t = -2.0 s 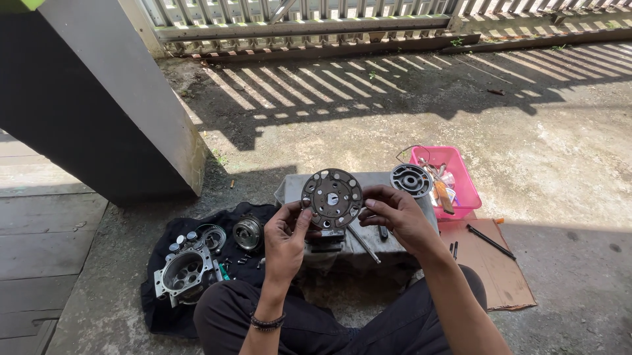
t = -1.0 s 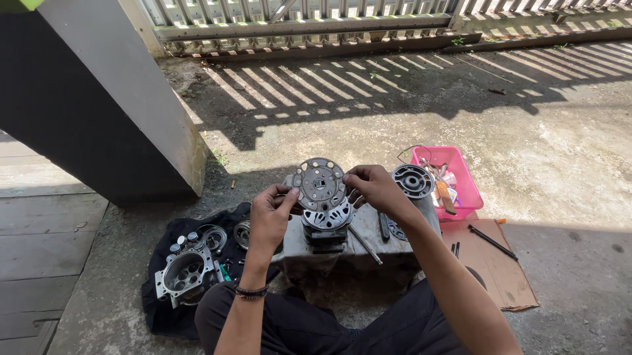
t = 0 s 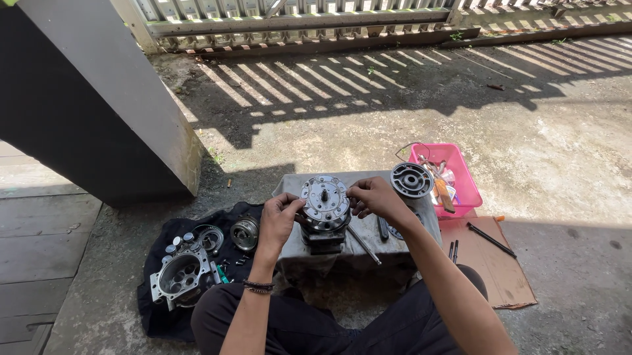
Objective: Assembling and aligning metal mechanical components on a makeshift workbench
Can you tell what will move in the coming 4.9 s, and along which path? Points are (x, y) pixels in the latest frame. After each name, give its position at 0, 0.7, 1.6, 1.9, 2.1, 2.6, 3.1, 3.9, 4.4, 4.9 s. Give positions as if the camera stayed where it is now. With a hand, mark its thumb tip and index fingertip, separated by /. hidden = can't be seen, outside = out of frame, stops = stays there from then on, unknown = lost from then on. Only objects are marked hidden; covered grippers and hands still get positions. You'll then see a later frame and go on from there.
left hand: (304, 201)/(305, 206) (300, 210)/(302, 214) stops
right hand: (350, 192)/(348, 199) (349, 202)/(349, 207) stops

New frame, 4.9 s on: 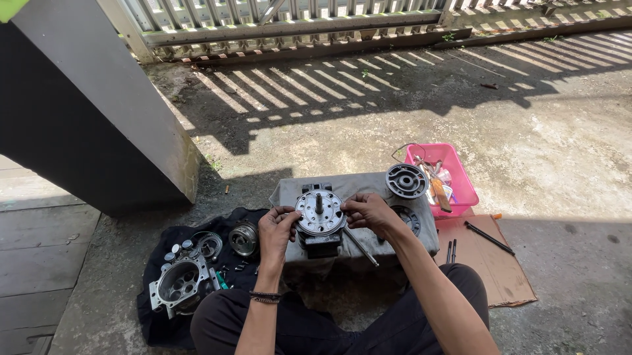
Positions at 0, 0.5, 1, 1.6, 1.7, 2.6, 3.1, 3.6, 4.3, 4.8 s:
right hand: (343, 207)/(346, 209) (343, 206)/(346, 208) (341, 207)/(344, 205) (338, 211)/(344, 204) (337, 211)/(343, 204) (342, 209)/(345, 202) (343, 208)/(344, 198) (342, 208)/(339, 192) stops

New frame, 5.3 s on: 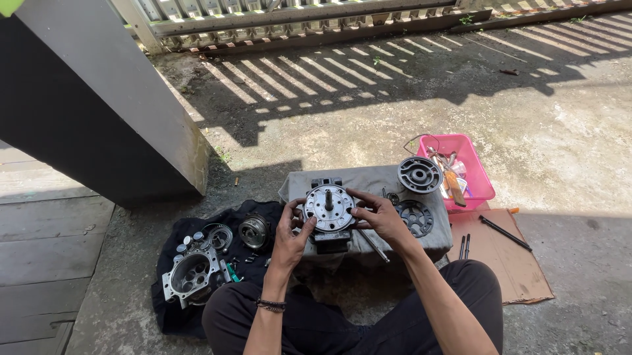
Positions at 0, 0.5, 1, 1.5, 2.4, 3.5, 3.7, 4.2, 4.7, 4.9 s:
left hand: (314, 215)/(306, 200) (317, 216)/(307, 201) (316, 217)/(308, 201) (318, 218)/(307, 199) (317, 230)/(311, 219) (315, 226)/(304, 217) stops

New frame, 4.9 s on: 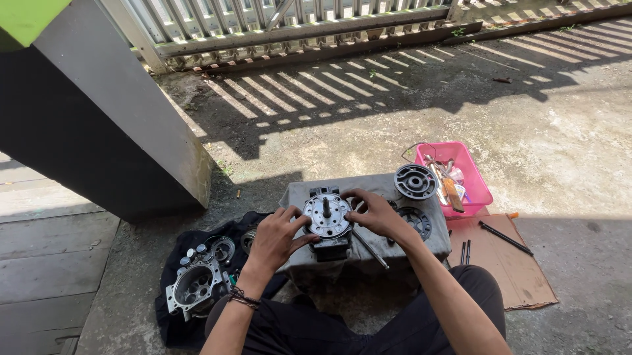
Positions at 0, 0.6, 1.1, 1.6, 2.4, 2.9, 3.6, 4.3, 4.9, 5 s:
left hand: (317, 236)/(305, 226) (314, 231)/(306, 225) (317, 229)/(309, 221) (320, 231)/(308, 203) (321, 234)/(309, 201) stops
right hand: (347, 213)/(343, 194) (348, 214)/(345, 196) (347, 213)/(345, 195) (346, 214)/(344, 196) (348, 214)/(341, 194) (343, 203)/(343, 199) stops

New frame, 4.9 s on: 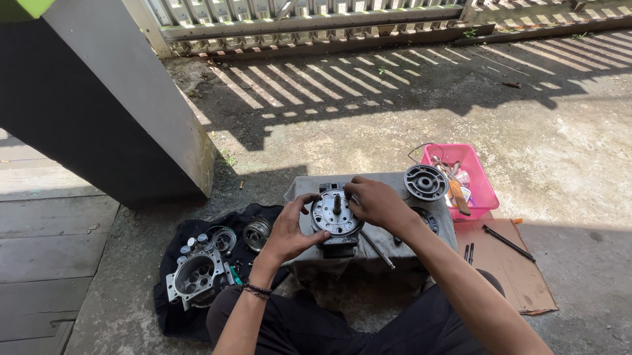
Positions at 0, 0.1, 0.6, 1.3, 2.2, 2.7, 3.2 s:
right hand: (354, 202)/(348, 196) (354, 202)/(347, 193) (353, 199)/(349, 195) (354, 207)/(348, 194) (354, 209)/(350, 193) (354, 209)/(351, 195) (343, 244)/(347, 186)

